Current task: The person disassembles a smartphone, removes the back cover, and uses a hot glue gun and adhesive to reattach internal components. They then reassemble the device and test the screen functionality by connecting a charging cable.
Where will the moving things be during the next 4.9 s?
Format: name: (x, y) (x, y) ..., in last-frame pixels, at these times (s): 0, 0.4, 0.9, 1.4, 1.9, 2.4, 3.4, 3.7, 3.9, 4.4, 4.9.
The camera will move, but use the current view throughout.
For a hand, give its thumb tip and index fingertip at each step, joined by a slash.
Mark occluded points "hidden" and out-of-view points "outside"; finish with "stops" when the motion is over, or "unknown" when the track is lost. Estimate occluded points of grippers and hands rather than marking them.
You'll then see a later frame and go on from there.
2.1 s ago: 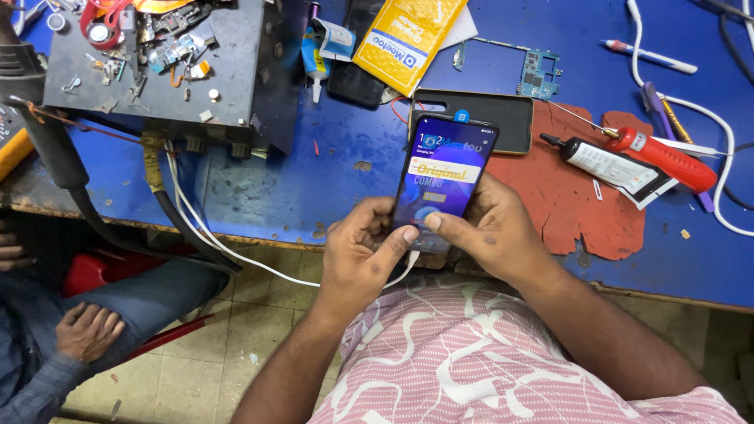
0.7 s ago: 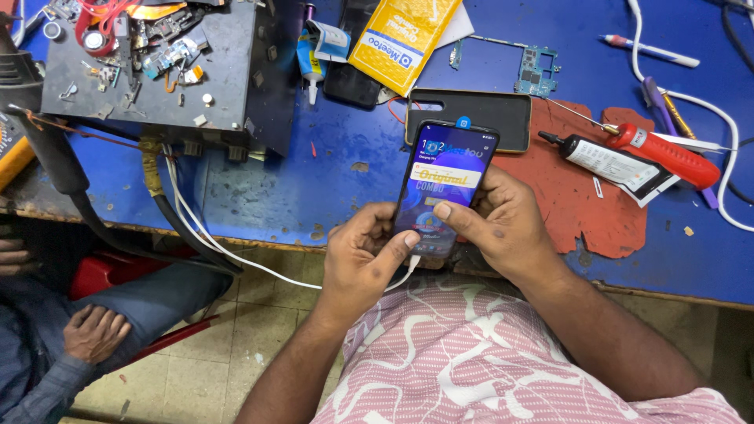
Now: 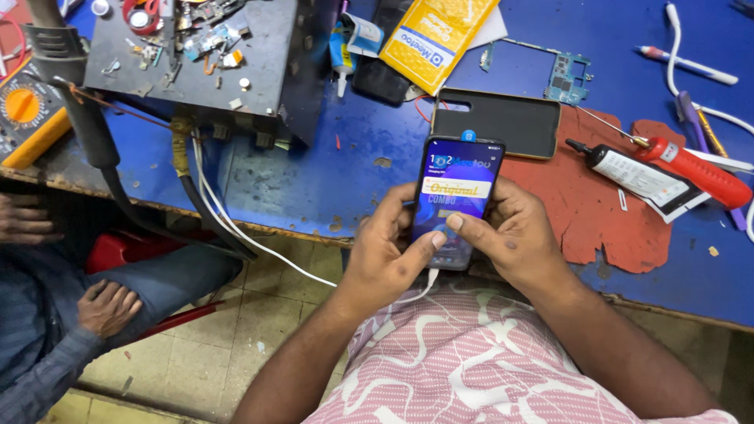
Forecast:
smartphone body: (455, 204) (455, 206) (472, 223) (497, 217) stops
phone display panel: (455, 204) (456, 206) (474, 223) (505, 212) (504, 206) (505, 205) (500, 208) (502, 207) (506, 208) (514, 184) (514, 174)
white charging cable: (273, 253) (273, 253) (258, 254) (259, 246) (285, 263) stops
left hand: (440, 234)/(432, 189) (440, 236)/(433, 192) (448, 242)/(469, 197) (484, 205)/(476, 185) (467, 192)/(487, 175) (480, 239)/(500, 180) (482, 240)/(503, 183) (484, 238)/(505, 183) (488, 237)/(507, 179) (494, 200)/(482, 174) (472, 169)/(463, 148)
right hand: (455, 219)/(449, 189) (457, 223)/(450, 191) (512, 210)/(512, 174) (548, 220)/(566, 188) (573, 212)/(576, 199) (555, 207)/(564, 183) (552, 210)/(561, 188) (554, 210)/(562, 191) (560, 209)/(564, 195) (569, 202)/(567, 173) (563, 182)/(564, 161)

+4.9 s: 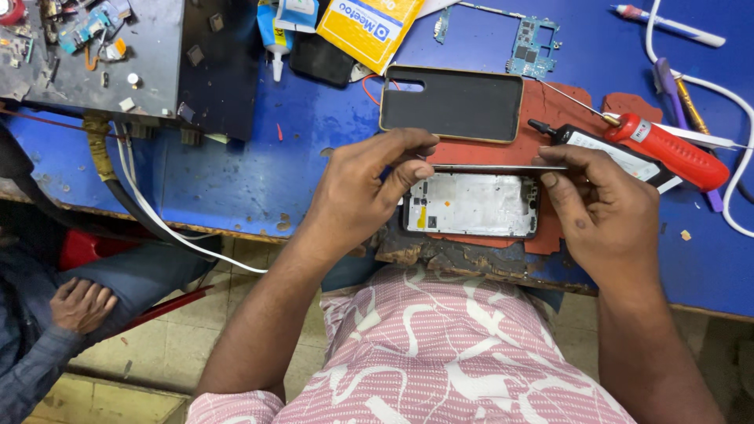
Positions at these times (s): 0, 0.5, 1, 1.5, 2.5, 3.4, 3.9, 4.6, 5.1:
phone display panel: (489, 167) (489, 161) (493, 176) (482, 180) (484, 175) (486, 157) (436, 151) (427, 159) (481, 163)
red glue remover tool with metal needle: (672, 152) (672, 152) (671, 150) (707, 101) (495, 143) (500, 97) stops
black phone case with gold rim: (451, 105) (451, 105) (451, 105) (451, 105) (443, 78) (422, 64) stops
left hand: (434, 167)/(428, 139) (424, 176)/(424, 142) (415, 178)/(424, 167) (423, 190)/(429, 167) (424, 182)/(424, 166) (421, 160)/(419, 143) (422, 161)/(426, 137) (419, 165)/(424, 139) (428, 165)/(426, 146)
right hand: (547, 173)/(550, 150) (546, 179)/(556, 148) (660, 171)/(683, 120) (660, 127)/(687, 76) (492, 170)/(479, 120) (504, 113)/(489, 85) (483, 196)/(441, 165) (467, 188)/(455, 162) (450, 211)/(437, 190)

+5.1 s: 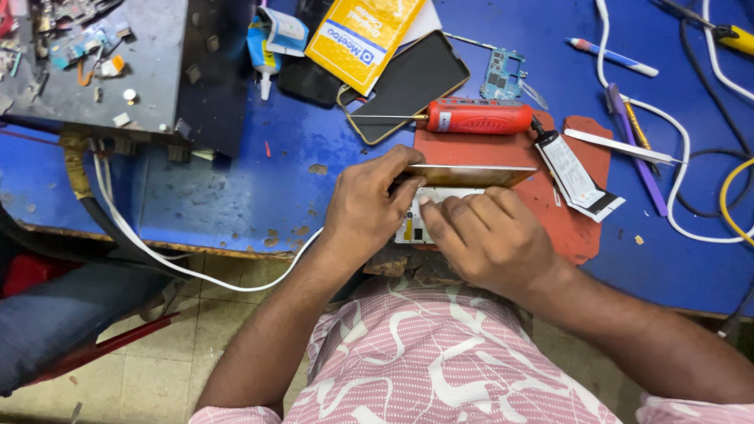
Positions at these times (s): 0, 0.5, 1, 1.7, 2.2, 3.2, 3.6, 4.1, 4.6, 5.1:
phone display panel: (469, 175) (470, 174) (469, 176) (471, 177) (475, 179) (469, 170) (473, 169) (474, 187) stops
red glue remover tool with metal needle: (479, 117) (479, 117) (479, 117) (479, 117) (479, 117) (479, 117) (479, 117) (471, 147) (472, 143) (470, 161)
clear plastic film: hidden hidden hidden hidden hidden hidden (590, 116) (599, 99) stops
left hand: (420, 178)/(418, 160) (422, 177)/(417, 163) (422, 179)/(417, 165) (423, 181)/(421, 169) (424, 186)/(424, 169) (417, 182)/(413, 145) (420, 180)/(418, 145) (426, 194)/(421, 180) (423, 198)/(417, 186) (423, 201)/(418, 187)
right hand: (443, 221)/(431, 200) (493, 208)/(488, 194) (487, 216)/(487, 208) (489, 227)/(502, 226) (584, 138)/(613, 107) (528, 125)/(509, 110) (600, 134)/(598, 117) (503, 147)/(497, 124) (490, 166)/(487, 119) (485, 176)/(480, 143)

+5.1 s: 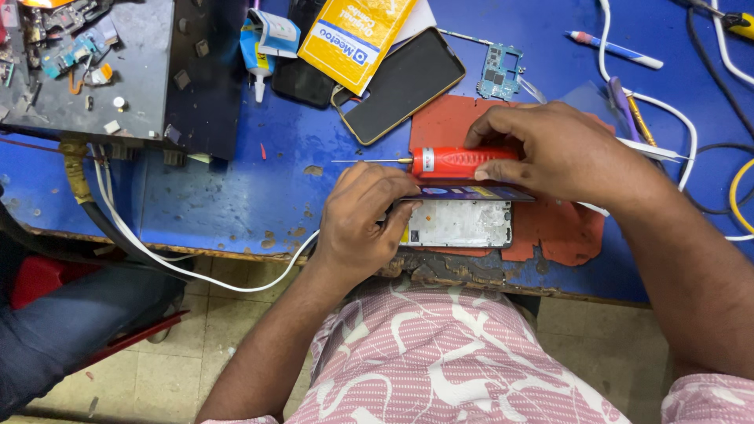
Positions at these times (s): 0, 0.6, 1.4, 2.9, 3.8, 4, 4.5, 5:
phone display panel: (464, 193) (466, 195) (464, 192) (460, 177) (463, 175) (463, 175) (461, 180) (461, 171)
red glue remover tool with metal needle: (464, 161) (465, 159) (467, 158) (462, 159) (466, 113) (460, 129) (456, 163) (456, 149)
black and white glue tube: (593, 207) (593, 207) hidden (566, 151) (588, 184) stops
left hand: (417, 204)/(411, 191) (417, 207)/(414, 184) (415, 206)/(412, 189) (411, 178)/(401, 162) (407, 181)/(402, 153) (407, 184)/(406, 149) (404, 186)/(407, 144) (404, 184)/(399, 136)
right hand: (479, 177)/(474, 143) (491, 153)/(488, 130) (483, 181)/(463, 133) (534, 157)/(528, 124) (497, 135)/(485, 82) (483, 156)/(468, 105) (482, 159)/(457, 132) (479, 130)/(462, 124)

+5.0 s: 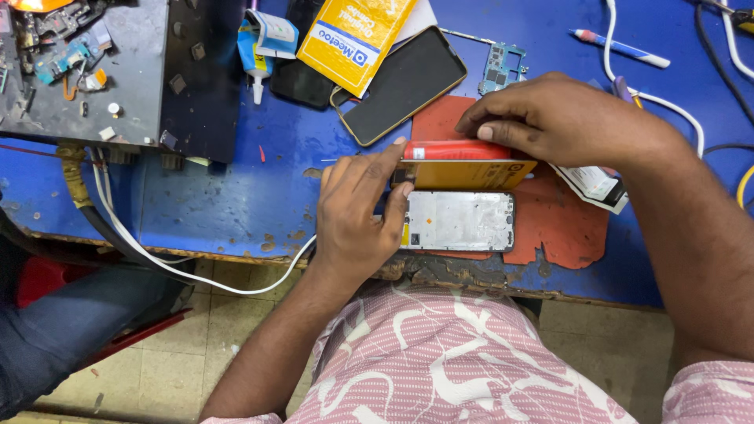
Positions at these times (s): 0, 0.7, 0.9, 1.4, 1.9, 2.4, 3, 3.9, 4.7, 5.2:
phone display panel: (463, 174) (459, 170) (461, 170) (468, 194) (465, 200) (467, 200) (464, 200) (466, 185) (453, 177) (453, 177)
red glue remover tool with metal needle: (458, 151) (458, 141) (460, 145) (458, 173) (456, 159) (459, 161) (460, 162) (455, 158) stops
black and white glue tube: (588, 184) (588, 184) (588, 184) (588, 184) (588, 184) (588, 184) (588, 184) (588, 184) (576, 163) (449, 302)
left hand: (406, 187)/(400, 139) (392, 185)/(394, 135) (389, 184)/(398, 141) (403, 199)/(408, 188) (402, 206)/(407, 196) (400, 207)/(408, 194) (400, 209)/(408, 197) (402, 194)/(405, 159) (357, 201)/(354, 199) (459, 325)/(456, 276)
right hand: (482, 132)/(465, 125) (488, 129)/(471, 121) (485, 134)/(472, 126) (476, 174)/(449, 147) (477, 165)/(454, 130) (466, 189)/(444, 138) (464, 189)/(435, 143) (500, 140)/(484, 118) (567, 192)/(588, 150) (487, 321)/(483, 286)

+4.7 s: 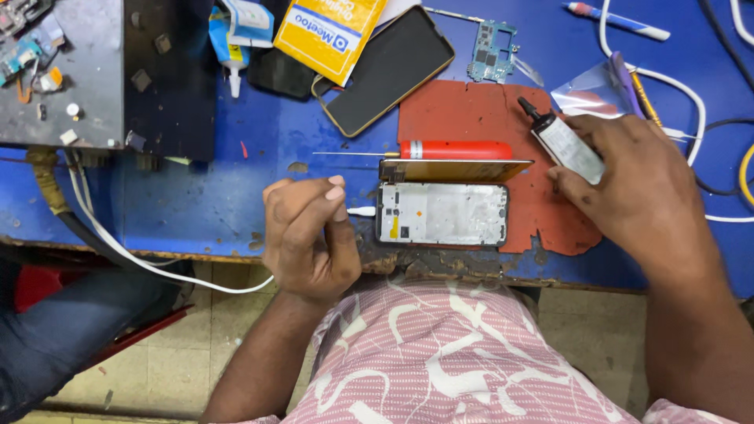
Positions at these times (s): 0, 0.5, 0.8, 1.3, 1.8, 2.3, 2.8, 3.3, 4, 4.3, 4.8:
black and white glue tube: (570, 150) (438, 302) (442, 308) (460, 281) (507, 241) (414, 220) (407, 219) (411, 222) (413, 222) (412, 225) (413, 229)
left hand: (338, 198)/(332, 197) (449, 322)/(445, 273) (434, 327)/(420, 296) (376, 279)/(378, 271) (341, 259)/(350, 250) (341, 229)/(340, 218) (341, 242)/(345, 225) stops
right hand: (562, 179)/(584, 134) (479, 317)/(474, 282) (474, 313)/(450, 274) (465, 291)/(474, 265) (504, 250)/(522, 223) (426, 215)/(440, 199) (421, 216)/(434, 205) (423, 220)/(436, 210) stops

